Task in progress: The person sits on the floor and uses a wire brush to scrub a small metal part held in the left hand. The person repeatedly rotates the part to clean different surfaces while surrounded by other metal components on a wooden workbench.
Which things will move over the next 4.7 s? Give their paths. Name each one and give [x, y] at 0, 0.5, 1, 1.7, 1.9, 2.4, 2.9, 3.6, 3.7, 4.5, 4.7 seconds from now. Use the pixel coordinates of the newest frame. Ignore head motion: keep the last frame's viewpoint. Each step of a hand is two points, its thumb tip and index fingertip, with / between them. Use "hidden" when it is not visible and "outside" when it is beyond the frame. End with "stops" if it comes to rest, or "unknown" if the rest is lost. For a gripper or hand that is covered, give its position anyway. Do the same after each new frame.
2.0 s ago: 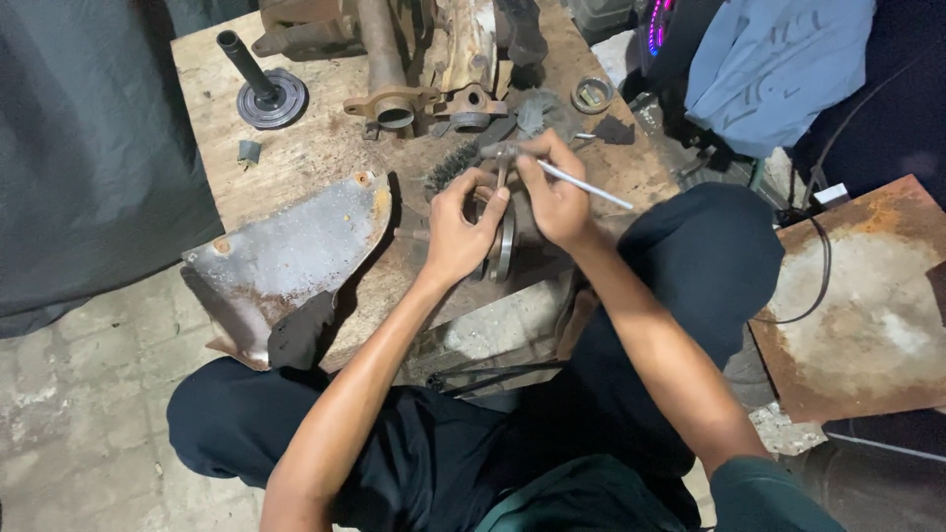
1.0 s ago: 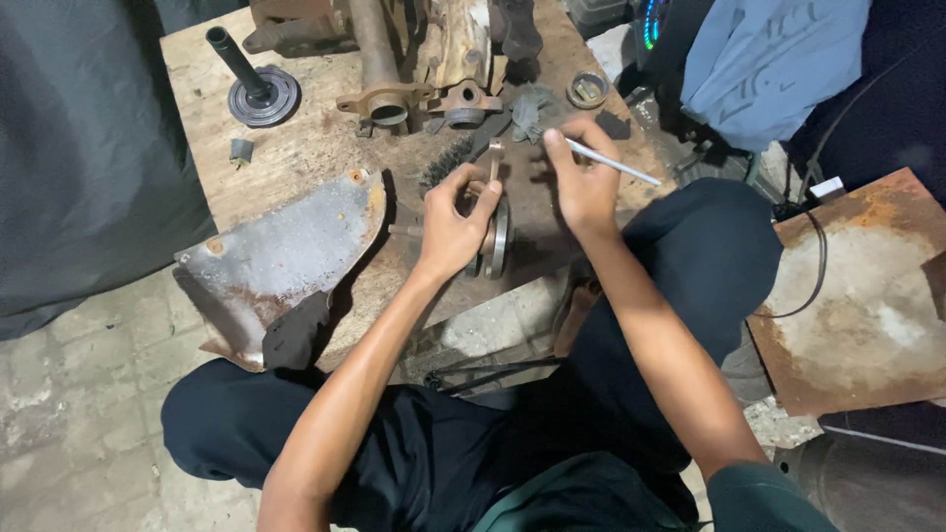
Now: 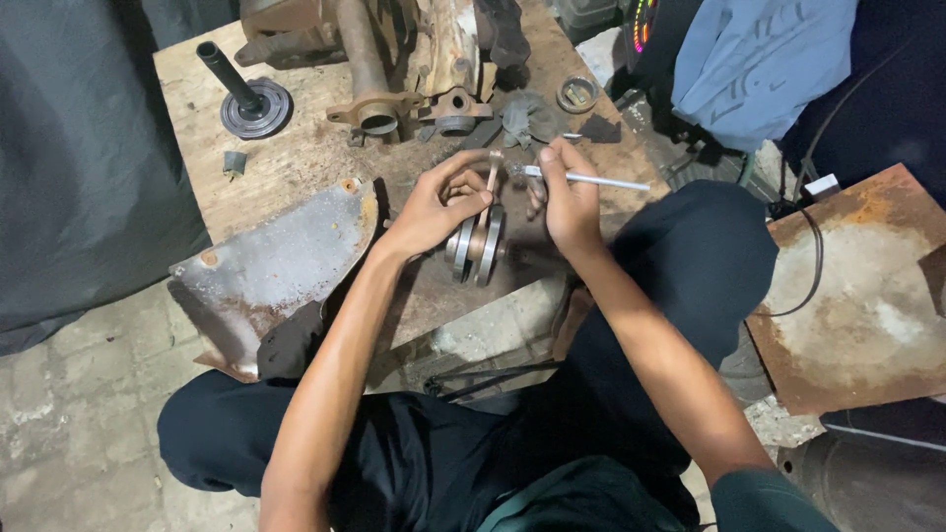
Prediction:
small wire brush with silver handle: [579, 177] [565, 171] [537, 206] [557, 197] [553, 220] [545, 234] [545, 230] [559, 217] [556, 222] [563, 214] [547, 236]
left hand: [488, 195]/[490, 152] [497, 205]/[498, 152] [495, 205]/[495, 158] [498, 215]/[505, 174] stops
right hand: [546, 150]/[539, 175] [541, 145]/[523, 157] [508, 183]/[501, 198] [529, 184]/[522, 182] [522, 224]/[508, 202] [508, 230]/[516, 227] [512, 224]/[509, 217] [528, 211]/[522, 206] [525, 207]/[525, 211] [528, 210]/[535, 209] [514, 228]/[524, 234]

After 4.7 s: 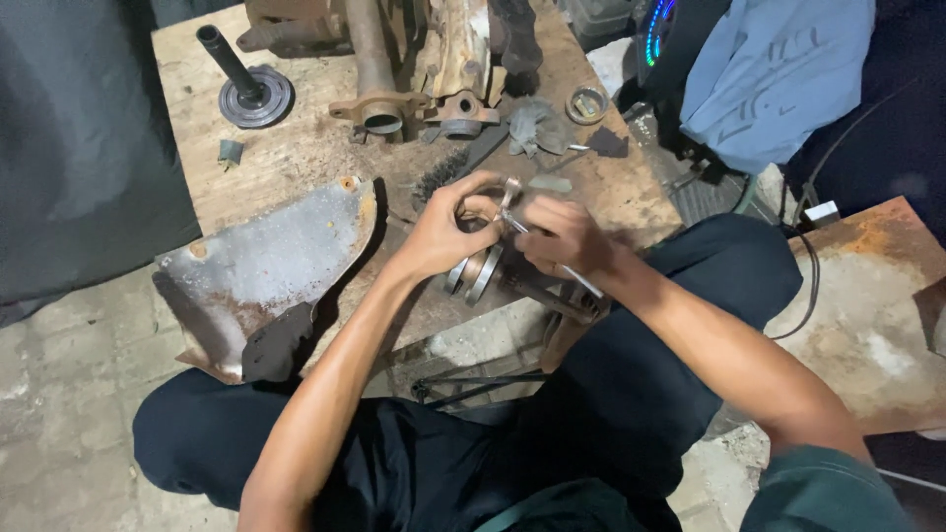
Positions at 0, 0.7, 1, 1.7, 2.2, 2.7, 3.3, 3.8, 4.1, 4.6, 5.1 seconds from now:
small wire brush with silver handle: [550, 253] [560, 224] [562, 228] [563, 241] [563, 225] [570, 225] [566, 233] [567, 227] [567, 226] [555, 246] [569, 223]
right hand: [518, 243]/[527, 249] [523, 214]/[535, 215] [530, 220]/[537, 220] [531, 225]/[537, 228] [532, 222]/[541, 213] [543, 209]/[542, 215] [529, 222]/[545, 225] [535, 224]/[542, 218] [538, 223]/[540, 215] [521, 230]/[538, 239] [544, 222]/[540, 215]

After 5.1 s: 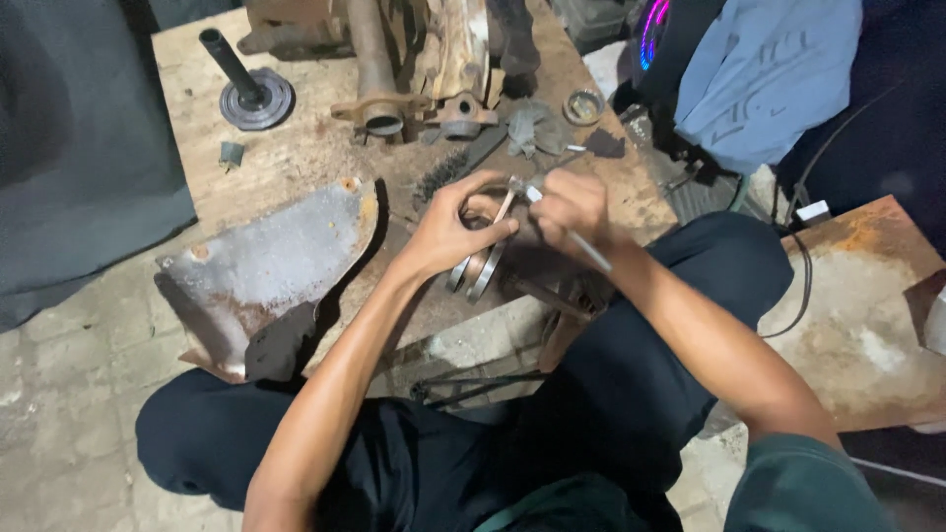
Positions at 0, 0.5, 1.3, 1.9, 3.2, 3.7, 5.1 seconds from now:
small wire brush with silver handle: [565, 226] [558, 241] [555, 246] [601, 197] [553, 235] [566, 225] [596, 216]
right hand: [540, 225]/[536, 218] [527, 231]/[534, 233] [524, 238]/[523, 232] [593, 160]/[579, 154] [517, 199]/[515, 223] [539, 187]/[528, 209] [563, 180]/[555, 200]

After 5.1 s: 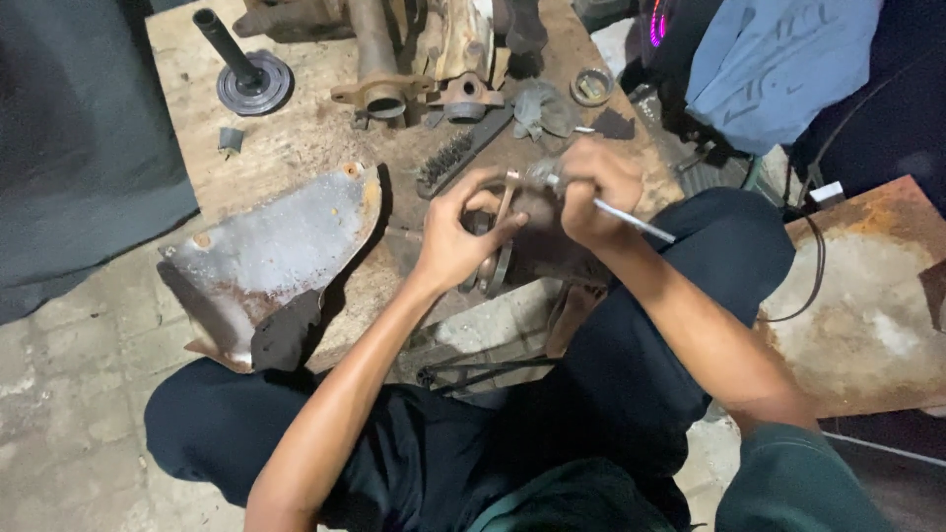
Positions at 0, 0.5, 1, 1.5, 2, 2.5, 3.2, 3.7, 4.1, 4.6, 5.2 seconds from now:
small wire brush with silver handle: [603, 205] [582, 213] [566, 236] [621, 182] [583, 223] [584, 210] [586, 215] [580, 216] [563, 228] [564, 221] [576, 211]
left hand: [529, 221]/[516, 176] [529, 221]/[513, 172] [527, 227]/[512, 172] [531, 224]/[518, 182] [523, 211]/[519, 180] [517, 195]/[508, 188] [530, 204]/[510, 203] [536, 221]/[510, 192] [518, 203]/[501, 190] [515, 196]/[498, 188] [525, 209]/[509, 206]
right hand: [569, 168]/[561, 189] [549, 172]/[539, 199] [526, 199]/[520, 226] [600, 133]/[585, 152] [548, 176]/[542, 205] [557, 170]/[542, 195] [552, 162]/[545, 193] [541, 180]/[537, 206] [531, 182]/[524, 204] [531, 173]/[528, 197] [555, 166]/[535, 189]

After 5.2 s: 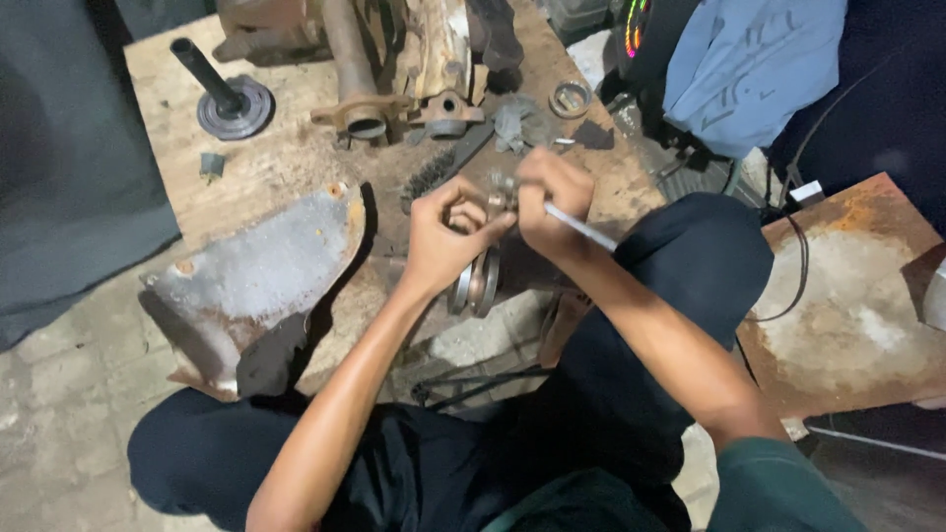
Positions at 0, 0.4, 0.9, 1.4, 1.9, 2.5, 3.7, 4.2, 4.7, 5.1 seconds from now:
small wire brush with silver handle: [557, 213] [547, 212] [554, 189] [528, 226] [541, 214] [559, 204] [557, 215] [551, 215] [544, 229] [556, 218]
left hand: [508, 214]/[492, 211] [490, 218]/[483, 205] [490, 214]/[489, 199] [488, 219]/[486, 194] [492, 218]/[488, 194] [494, 220]/[488, 195] stops
right hand: [535, 170]/[517, 194] [521, 174]/[504, 196] [527, 151]/[513, 177] [492, 193]/[490, 219] [512, 177]/[501, 205] [535, 168]/[518, 189] [530, 182]/[517, 202] [523, 175]/[510, 202] [516, 194]/[498, 215] [528, 184]/[511, 204]

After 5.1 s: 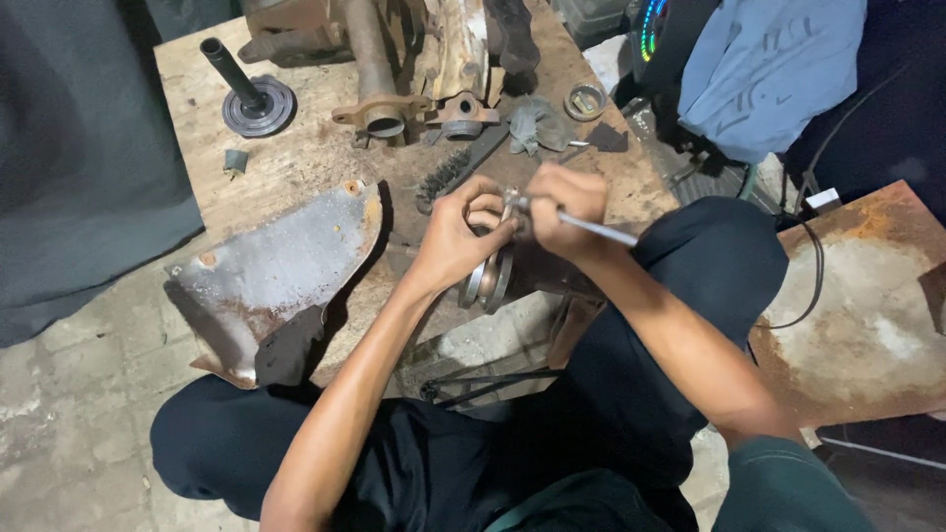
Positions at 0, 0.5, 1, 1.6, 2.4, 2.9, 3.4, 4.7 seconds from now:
small wire brush with silver handle: [572, 222] [580, 226] [561, 249] [560, 243] [560, 237] [560, 232] [593, 209] [566, 222]
right hand: [545, 187]/[528, 207] [555, 185]/[544, 210] [526, 214]/[525, 236] [533, 199]/[525, 223] [526, 191]/[524, 210] [525, 190]/[522, 210] [563, 181]/[545, 193] [547, 189]/[529, 198]

